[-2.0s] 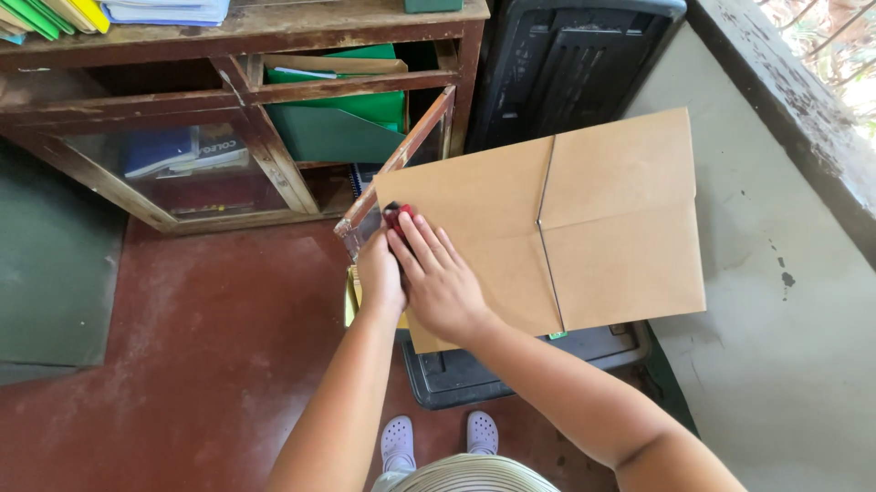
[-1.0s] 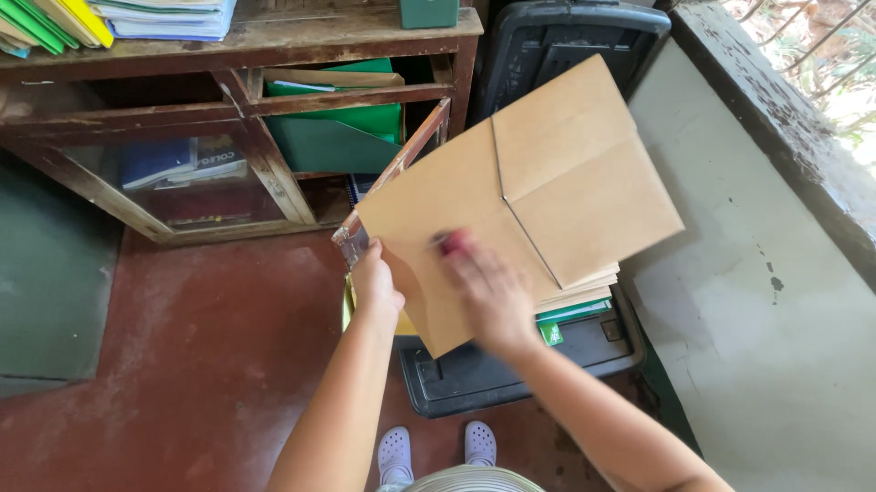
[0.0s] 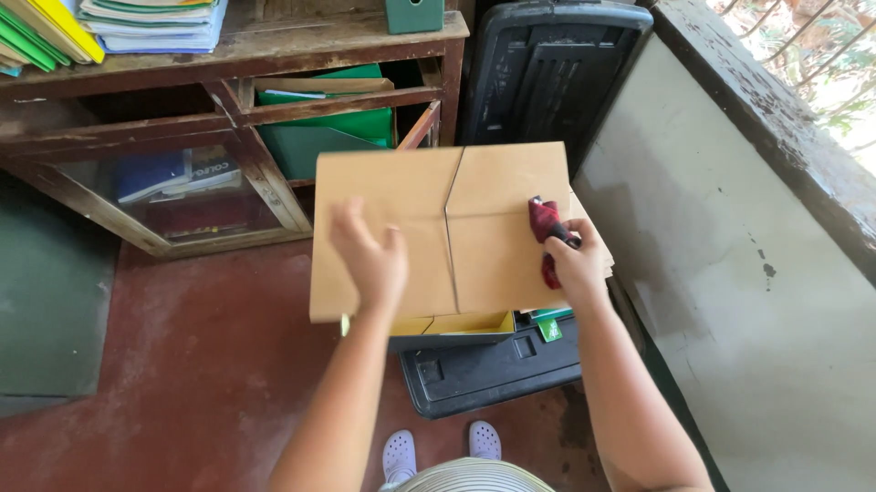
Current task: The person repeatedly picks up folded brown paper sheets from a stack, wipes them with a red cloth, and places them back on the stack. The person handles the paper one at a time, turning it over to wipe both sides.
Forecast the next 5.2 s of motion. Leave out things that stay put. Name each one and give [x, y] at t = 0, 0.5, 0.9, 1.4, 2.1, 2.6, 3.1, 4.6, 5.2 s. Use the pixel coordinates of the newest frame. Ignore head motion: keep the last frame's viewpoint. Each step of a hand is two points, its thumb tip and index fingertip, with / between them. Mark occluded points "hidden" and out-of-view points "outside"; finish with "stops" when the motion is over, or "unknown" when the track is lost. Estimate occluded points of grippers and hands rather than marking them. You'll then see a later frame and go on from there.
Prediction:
brown paper envelope with cord: [446, 230] [436, 149] [425, 177] [393, 201] [406, 191] [456, 165] [468, 200] [486, 271] [496, 282]
red and black cloth: [550, 235] [541, 215] [464, 217] [420, 242] [494, 213] [481, 227] hidden [550, 183] [484, 172]
left hand: [393, 229]/[360, 200] [448, 221]/[423, 217] [427, 234]/[443, 226] [398, 250]/[424, 239] [394, 239]/[427, 233] [454, 232]/[456, 228] [490, 276]/[470, 217] [414, 234]/[422, 229] [434, 244]/[445, 243]
right hand: [550, 245]/[558, 229] [529, 225]/[548, 214] [452, 256]/[458, 208] [417, 282]/[410, 242] [489, 253]/[485, 217] [477, 238]/[477, 199] [469, 239]/[482, 202] [520, 214]/[546, 175] [474, 213]/[465, 175]

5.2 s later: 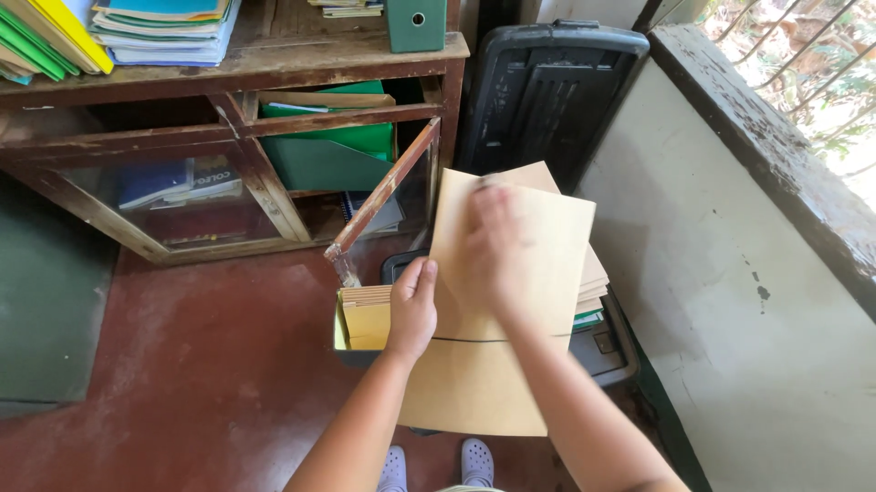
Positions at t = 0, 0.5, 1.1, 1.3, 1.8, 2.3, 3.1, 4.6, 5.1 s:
brown paper envelope with cord: [498, 303] [483, 302] [485, 287] [494, 288] [486, 277] [477, 274] [455, 248] [475, 245] [489, 253]
red and black cloth: [486, 194] [528, 214] [457, 263] [464, 260] [436, 289] [555, 271] [503, 238] [453, 280] [564, 258]
left hand: [435, 265]/[446, 264] [410, 264]/[415, 258] [403, 261]/[406, 255] [410, 259]/[415, 253] [397, 255]/[403, 252] [409, 247]/[403, 242] [394, 260]/[394, 256] [411, 252]/[407, 248] [431, 261]/[426, 260]
right hand: [476, 234]/[467, 196] [535, 233]/[527, 211] [459, 304]/[447, 270] [469, 298]/[452, 270] [434, 332]/[424, 299] [539, 267]/[566, 235] [493, 273]/[499, 238] [451, 325]/[446, 286] [542, 264]/[565, 238]

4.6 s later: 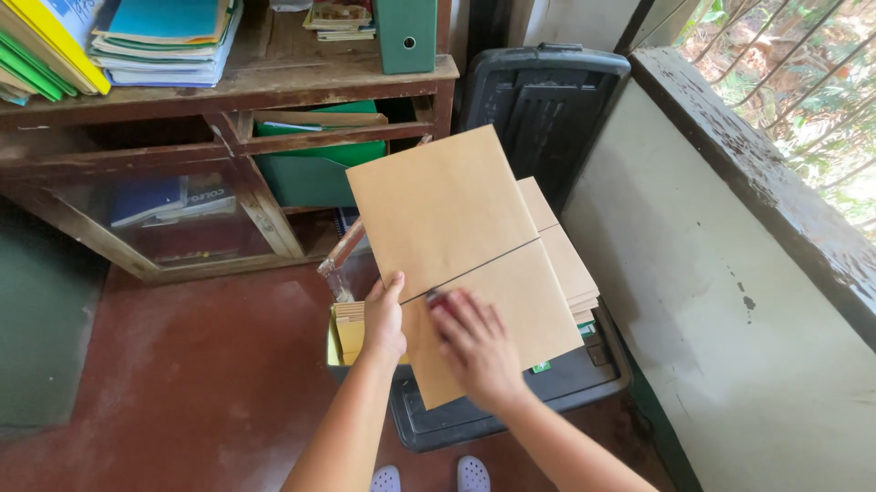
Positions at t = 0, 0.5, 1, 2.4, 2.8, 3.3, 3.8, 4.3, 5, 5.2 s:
brown paper envelope with cord: [463, 267] [476, 274] [462, 232] [460, 250] [462, 254] [489, 270] [497, 267] [482, 268] [458, 279] [470, 291]
red and black cloth: [439, 302] [550, 280] [446, 292] [501, 254] [505, 257] [529, 228] [495, 226] [543, 235] [536, 237] [421, 262]
left hand: [399, 274]/[396, 269] [419, 283]/[414, 281] [427, 274]/[440, 276] [431, 292]/[426, 294] [430, 294]/[430, 292] [455, 318]/[454, 313] [452, 329]/[454, 317] [441, 324]/[440, 324] [421, 296]/[419, 297] [439, 306]/[435, 292]
right hand: [438, 347]/[433, 308] [528, 286]/[550, 260] [430, 341]/[434, 294] [483, 283]/[494, 252] [493, 287]/[499, 253] [516, 247]/[530, 222] [469, 251]/[496, 216] [517, 239]/[542, 222] [510, 259]/[530, 230] [415, 308]/[412, 265]

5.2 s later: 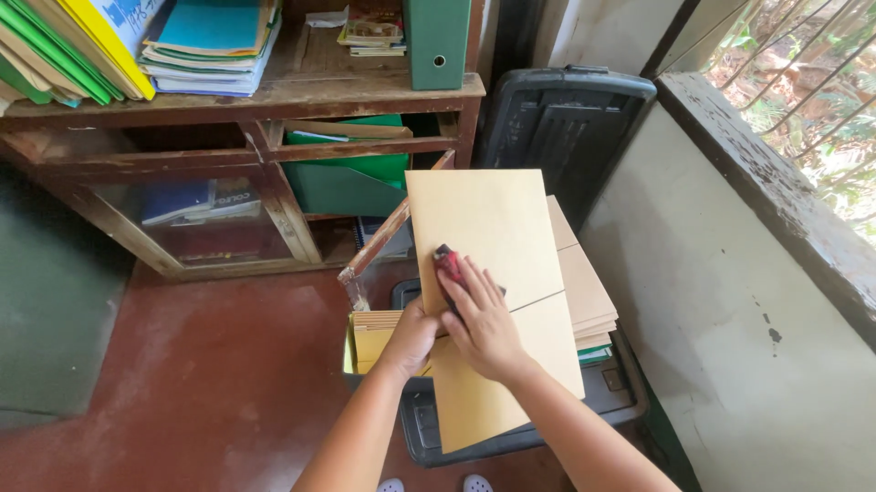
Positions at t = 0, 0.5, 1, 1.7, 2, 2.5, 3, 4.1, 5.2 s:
brown paper envelope with cord: [493, 301] [499, 302] [500, 304] [475, 308] [470, 312] [469, 340] [437, 286] [486, 274] [479, 316]
red and black cloth: [449, 269] [440, 268] [455, 264] [520, 238] [548, 262] [425, 276] [431, 313] [513, 322] [477, 328]
left hand: [462, 314]/[458, 299] [457, 312]/[456, 304] [458, 322]/[457, 307] [441, 321]/[436, 311] [424, 312]/[416, 311] [406, 274]/[411, 261] [354, 275]/[366, 267] [476, 354]/[483, 314] [434, 319]/[432, 285]
right hand: [440, 315]/[439, 271] [438, 306]/[427, 273] [442, 303]/[441, 265] [499, 271]/[511, 238] [531, 264]/[556, 239] [422, 317]/[411, 281] [409, 369]/[422, 310] [511, 289]/[526, 296] [477, 340]/[473, 322]

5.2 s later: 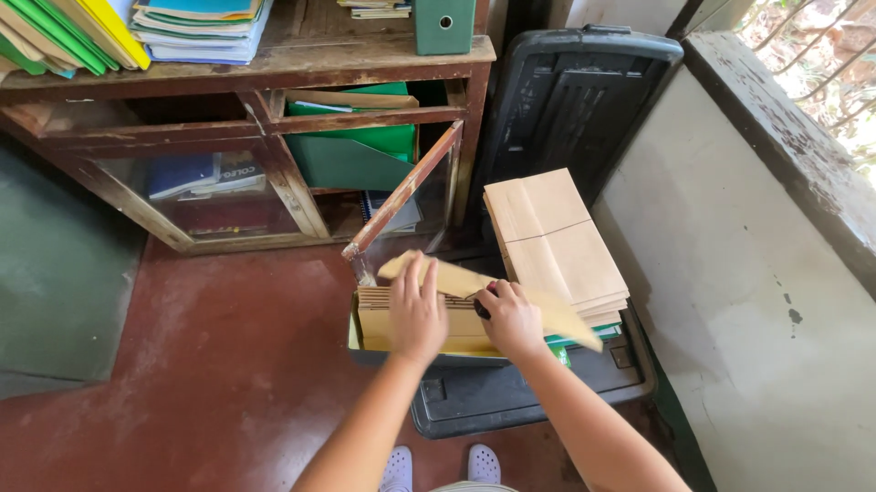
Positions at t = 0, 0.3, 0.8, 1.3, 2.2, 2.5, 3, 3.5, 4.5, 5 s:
brown paper envelope with cord: [486, 291] [488, 301] [458, 299] [486, 296] [572, 252] [561, 246] [557, 242] stops
red and black cloth: [485, 303] [458, 311] [487, 289] [527, 286] [586, 244] [577, 239] [572, 235] [570, 236] [486, 297] [446, 331]
left hand: [440, 294]/[436, 260] [448, 292]/[454, 295] [399, 287]/[394, 281] [427, 267]/[431, 269] [554, 268]/[522, 239] [545, 259]/[517, 233] [539, 258]/[515, 235] [540, 257]/[523, 224] [453, 318]/[449, 277] [423, 354]/[430, 312]
right hand: [485, 315]/[481, 297] [461, 321]/[456, 303] [468, 300]/[483, 271] [522, 309]/[535, 285] [586, 262]/[593, 243] [577, 256]/[582, 238] [573, 255]/[578, 233] [569, 258]/[572, 225] [498, 322]/[487, 285] [458, 356]/[443, 324]

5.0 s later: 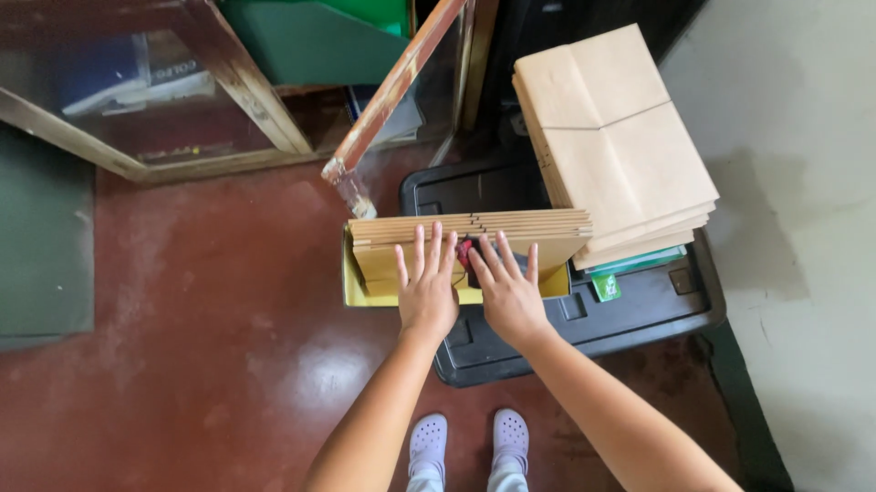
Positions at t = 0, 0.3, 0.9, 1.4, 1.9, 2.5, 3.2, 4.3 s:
brown paper envelope with cord: [463, 257] [463, 257] [468, 278] [485, 202] [567, 169] [507, 219] [459, 258] [467, 264]
red and black cloth: [474, 257] [473, 268] [470, 285] [554, 210] [597, 251] [591, 260] [469, 174] [524, 174]
left hand: [445, 286]/[453, 235] [444, 287]/[453, 236] [447, 280]/[453, 270] [474, 254]/[449, 211] [491, 216]/[444, 180] [450, 181]/[433, 189] [445, 177]/[449, 171] [464, 184]/[473, 181]
right hand: [488, 288]/[470, 249] [489, 297]/[472, 262] [488, 299]/[473, 282] [562, 225]/[556, 198] [632, 243]/[624, 237] [609, 248]/[602, 234] [455, 220]/[450, 171] [506, 194]/[533, 162]

